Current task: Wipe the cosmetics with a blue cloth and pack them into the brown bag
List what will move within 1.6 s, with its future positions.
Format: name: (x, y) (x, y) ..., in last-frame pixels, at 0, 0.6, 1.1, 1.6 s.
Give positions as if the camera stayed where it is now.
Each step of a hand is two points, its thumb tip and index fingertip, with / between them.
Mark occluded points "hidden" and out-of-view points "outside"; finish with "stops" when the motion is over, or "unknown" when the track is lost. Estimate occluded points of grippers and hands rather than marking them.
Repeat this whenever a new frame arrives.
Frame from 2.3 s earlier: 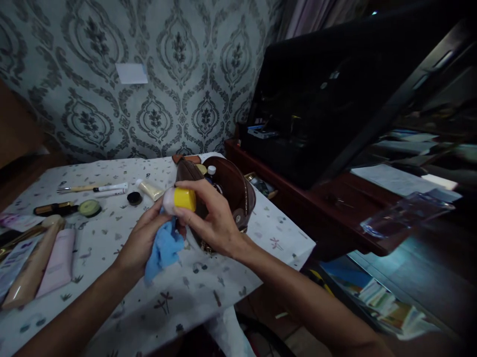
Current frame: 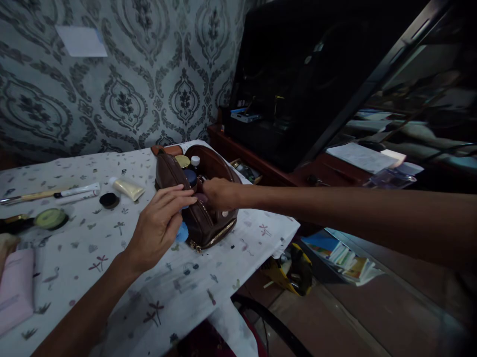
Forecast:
right hand: (201, 202)/(204, 203) (212, 214)/(211, 211) (211, 215)/(205, 208) (207, 205)/(209, 204)

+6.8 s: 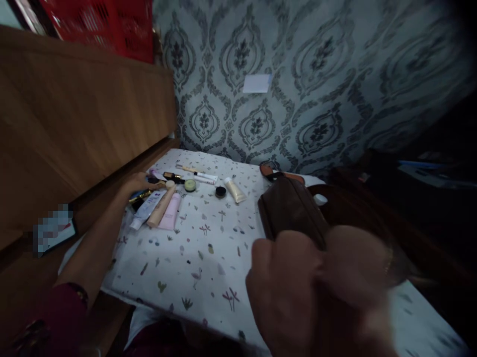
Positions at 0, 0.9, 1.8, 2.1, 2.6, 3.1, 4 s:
blue cloth: hidden (207, 216) (217, 219) (211, 223) (212, 227) (211, 221) (212, 218)
gold and black square compact: (139, 194) hidden (228, 219) (227, 220) (228, 221) (229, 222) (230, 217)
left hand: (162, 186)/(152, 179) (211, 198)/(216, 196) (222, 219)/(224, 208) (218, 211)/(220, 211) (220, 212)/(218, 214) (223, 217)/(218, 214) (223, 218)/(224, 203)

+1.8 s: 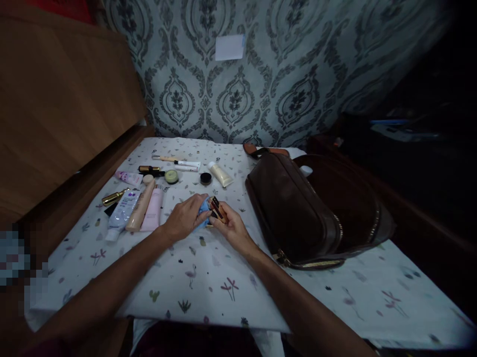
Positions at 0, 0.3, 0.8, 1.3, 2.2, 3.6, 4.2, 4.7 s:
blue cloth: (203, 211) (198, 217) (199, 222) (197, 216) (198, 212) (188, 207) (196, 210) (192, 206)
left hand: (209, 211)/(210, 198) (204, 203)/(206, 202) (205, 205)/(204, 206) (209, 209)/(204, 206) (210, 210)/(209, 193) (201, 196)/(201, 195) (208, 208)/(207, 189) (201, 198)/(200, 190)
right hand: (209, 217)/(209, 208) (214, 211)/(213, 207) (220, 205)/(218, 204) (223, 201)/(218, 204) (225, 202)/(227, 205) (220, 207)/(223, 206) (217, 208)/(222, 200) (216, 210)/(219, 206)

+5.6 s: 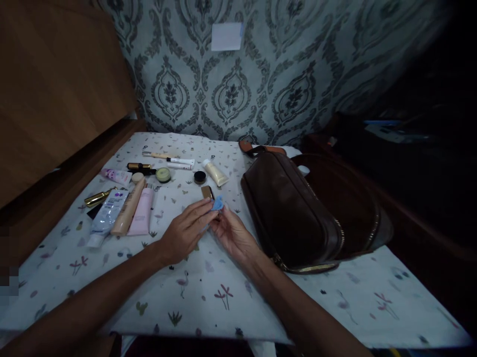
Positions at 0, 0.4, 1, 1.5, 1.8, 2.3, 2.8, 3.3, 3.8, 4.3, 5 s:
blue cloth: (218, 204) (227, 217) (209, 205) (198, 209) (201, 214) (199, 237) (197, 225) (189, 221) (185, 224) (196, 232) (222, 238)
gold and black square compact: (208, 194) (215, 200) (217, 212) (215, 203) (218, 202) (216, 209) (211, 203) (203, 204) (202, 207) (209, 209) (249, 205)
left hand: (208, 226)/(222, 211) (212, 237)/(230, 223) (210, 229)/(213, 201) (202, 215)/(202, 192) (206, 219)/(206, 196) (209, 222)/(212, 213) (196, 202)/(203, 197) (204, 213)/(193, 192) (188, 194)/(190, 202) (200, 198)/(195, 205) (242, 199)/(227, 187)
right hand: (221, 204)/(218, 204) (223, 210)/(223, 209) (219, 212)/(210, 208) (224, 209)/(217, 207) (221, 207)/(217, 203) (207, 214)/(219, 201) (229, 199)/(223, 199) (213, 211)/(217, 209) (212, 214)/(214, 208) (197, 235)/(212, 194) (242, 241)/(258, 184)

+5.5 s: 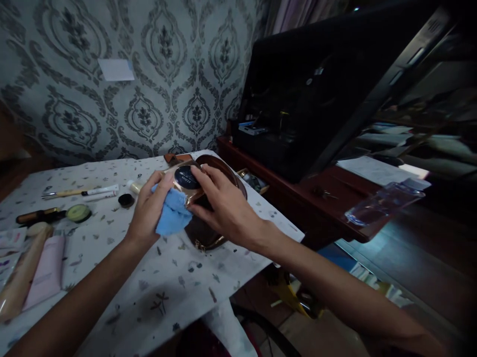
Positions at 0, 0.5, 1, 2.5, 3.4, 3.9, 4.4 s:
blue cloth: (173, 213) (192, 208) (193, 209) (193, 208) (194, 207) stops
gold and black square compact: (186, 180) (203, 174) (215, 189) hidden hidden hidden hidden
left hand: (174, 172)/(174, 183) (202, 177)/(202, 175) (195, 213)/(210, 206) stops
right hand: (189, 203)/(185, 169) (218, 188)/(204, 172) (228, 193)/(213, 185) (215, 205)/(212, 192) (215, 198)/(210, 193) (218, 206)/(211, 206) (213, 207)/(210, 207)

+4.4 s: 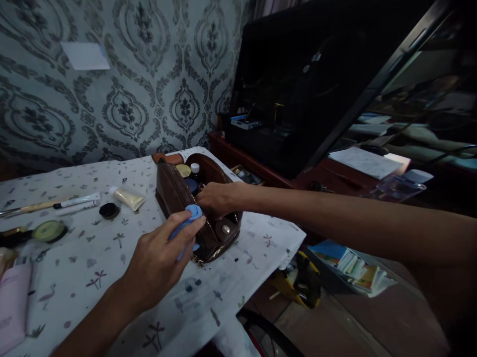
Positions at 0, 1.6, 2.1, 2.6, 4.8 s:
right hand: (210, 215)/(206, 214) (218, 216)/(209, 218) (236, 223)/(237, 232) (217, 209)/(214, 212) (244, 233)/(238, 235)

